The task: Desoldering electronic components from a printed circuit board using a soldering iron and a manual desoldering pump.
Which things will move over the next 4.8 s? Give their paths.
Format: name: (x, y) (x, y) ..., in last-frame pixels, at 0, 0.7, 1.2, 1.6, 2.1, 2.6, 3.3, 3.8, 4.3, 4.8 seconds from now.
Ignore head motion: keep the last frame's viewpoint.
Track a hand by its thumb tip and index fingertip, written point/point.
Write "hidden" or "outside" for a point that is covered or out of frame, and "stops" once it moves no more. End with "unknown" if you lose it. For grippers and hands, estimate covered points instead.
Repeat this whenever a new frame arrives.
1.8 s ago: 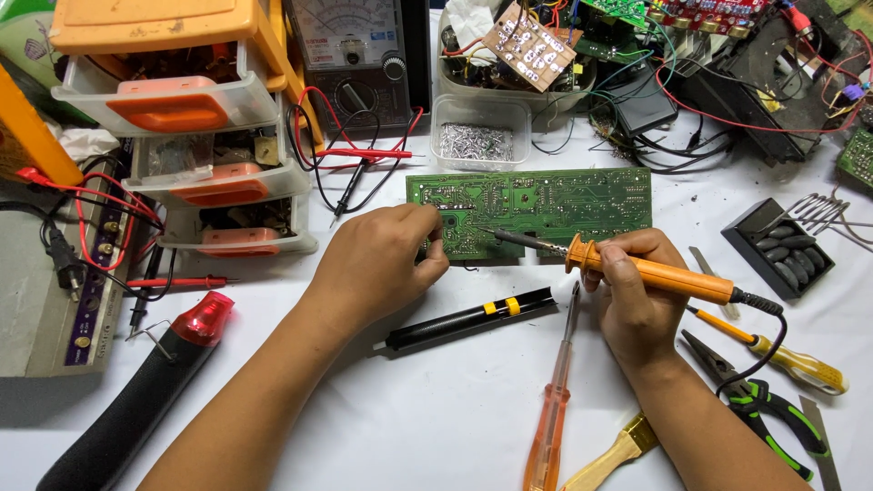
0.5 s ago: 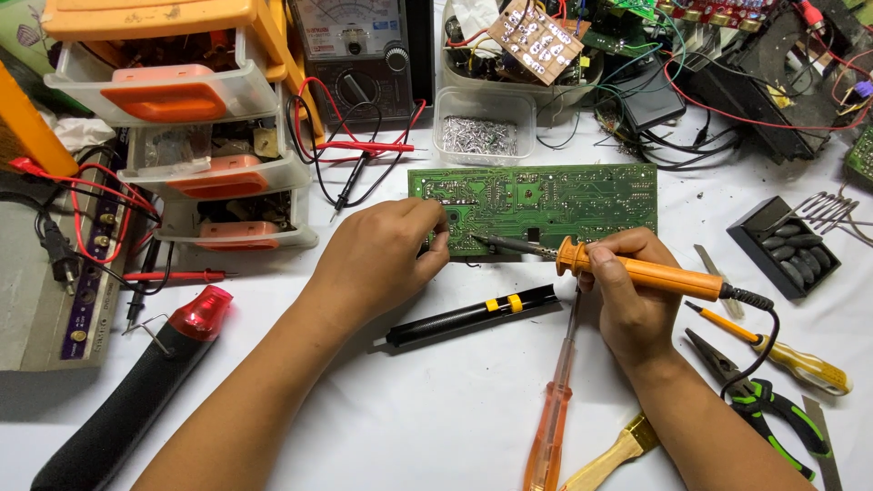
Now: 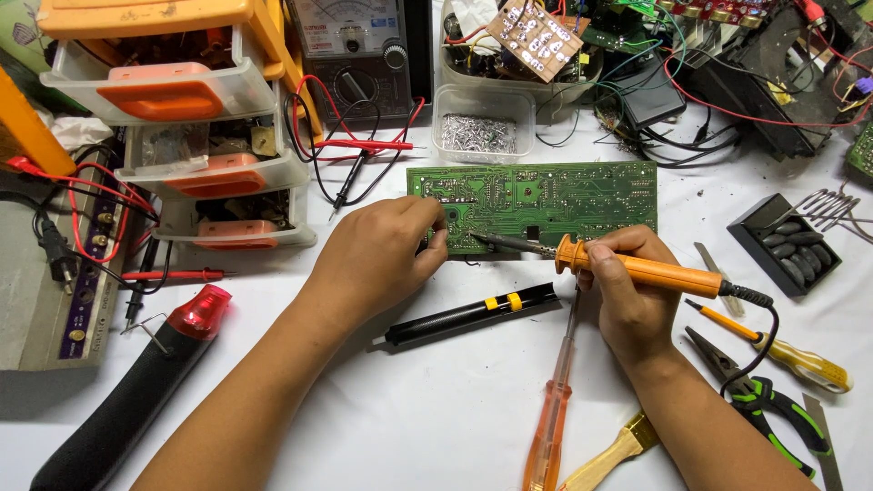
left hand: (439, 230)/(435, 227) (442, 230)/(437, 225) (434, 222)/(428, 220) (425, 220)/(426, 219) (421, 212)/(421, 213) (420, 213)/(420, 213) (413, 210)/(413, 207) (412, 208)/(415, 206) (428, 236)/(426, 234) (431, 244)/(425, 241)

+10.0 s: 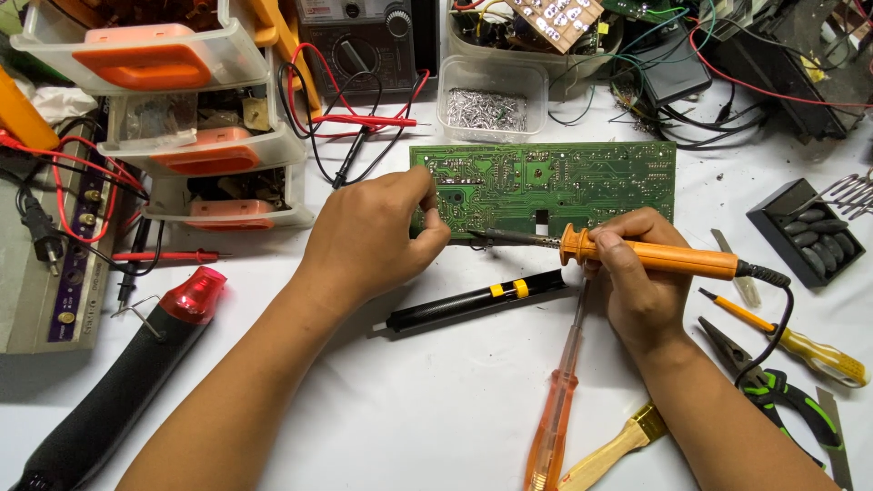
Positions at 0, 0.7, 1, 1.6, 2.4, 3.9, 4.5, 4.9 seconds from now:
orange soldering iron: (637, 254) (637, 256) (637, 256) (637, 257) (646, 251) (670, 244) (671, 244) (689, 236)
left hand: (429, 213)/(425, 212) (423, 203)/(423, 203) (422, 200)/(420, 199) (415, 197)/(413, 195) (414, 195)/(414, 194) (402, 171)/(398, 171) stops
right hand: (609, 235)/(601, 238) (608, 236)/(598, 241) (607, 236)/(598, 241) (613, 237)/(602, 242) (618, 234)/(607, 237) (647, 223)/(635, 229) (648, 223)/(638, 228) (668, 214)/(657, 217)

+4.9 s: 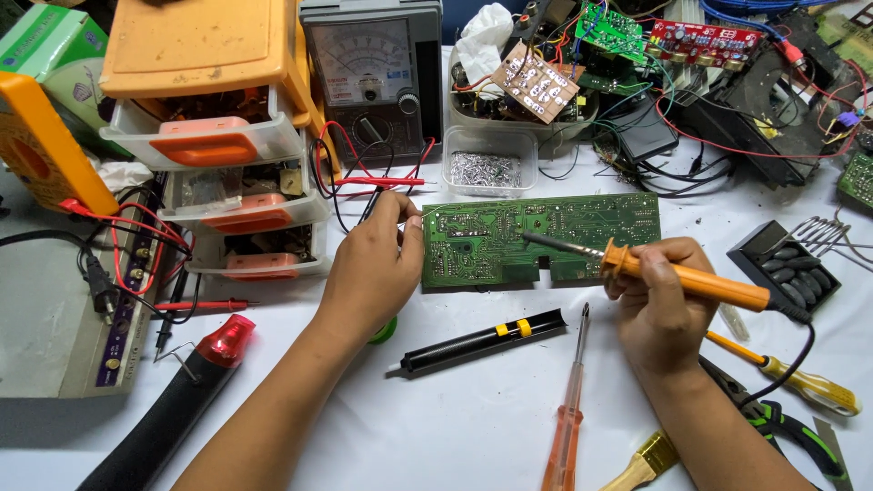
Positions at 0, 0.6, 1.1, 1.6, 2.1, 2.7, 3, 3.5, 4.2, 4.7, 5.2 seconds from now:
orange soldering iron: (671, 276) (660, 223) (624, 248) (623, 256) (617, 258) (599, 261) stops
thin solder wire: (430, 213) hidden hidden hidden hidden (442, 221) (445, 222) (445, 221) (446, 220) (444, 219) hidden
left hand: (413, 223)/(409, 223) (412, 223)/(417, 219) (417, 226)/(421, 221) (420, 234)/(421, 233) (413, 231)/(419, 228) (414, 230)/(420, 227) (416, 231)/(421, 229) (420, 232)/(425, 227) (422, 230)/(427, 225) (417, 225)/(423, 220) (414, 224)/(419, 219)
right hand: (650, 256)/(642, 259) (637, 198)/(627, 203) (601, 225)/(591, 232) (600, 234)/(592, 239) (597, 237)/(588, 240) (577, 242)/(572, 241) stops

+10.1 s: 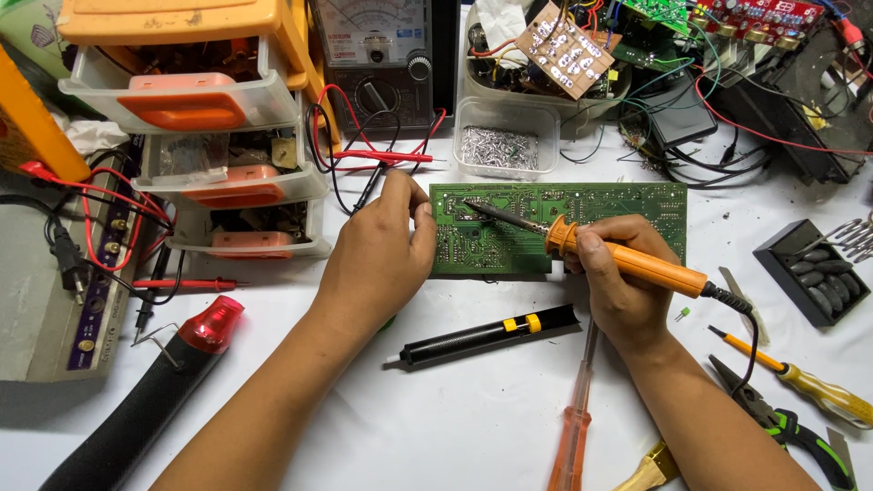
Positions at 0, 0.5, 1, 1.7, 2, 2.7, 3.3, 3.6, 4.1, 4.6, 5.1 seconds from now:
orange soldering iron: (612, 255) (612, 254) (612, 254) (613, 253) (613, 258) (618, 255) (625, 252) (625, 252) (632, 251) (620, 258) (612, 256)
black and yellow desoldering pump: (488, 334) (488, 334) (488, 334) (488, 334) (488, 334) (488, 334) (488, 334) (488, 334) (495, 349) (393, 134) (383, 92)
thin solder wire: hidden hidden hidden hidden hidden (431, 202) (389, 213) (352, 243) (352, 243) hidden hidden
left hand: (419, 211)/(423, 205) (417, 211)/(420, 205) (418, 212)/(420, 206) (420, 211)/(421, 206) (419, 213)/(421, 206) (417, 210)/(416, 201) (347, 223)/(349, 202) (443, 293)/(443, 270) (492, 361)/(484, 351) (425, 194)/(416, 116) (402, 102)/(407, 50)

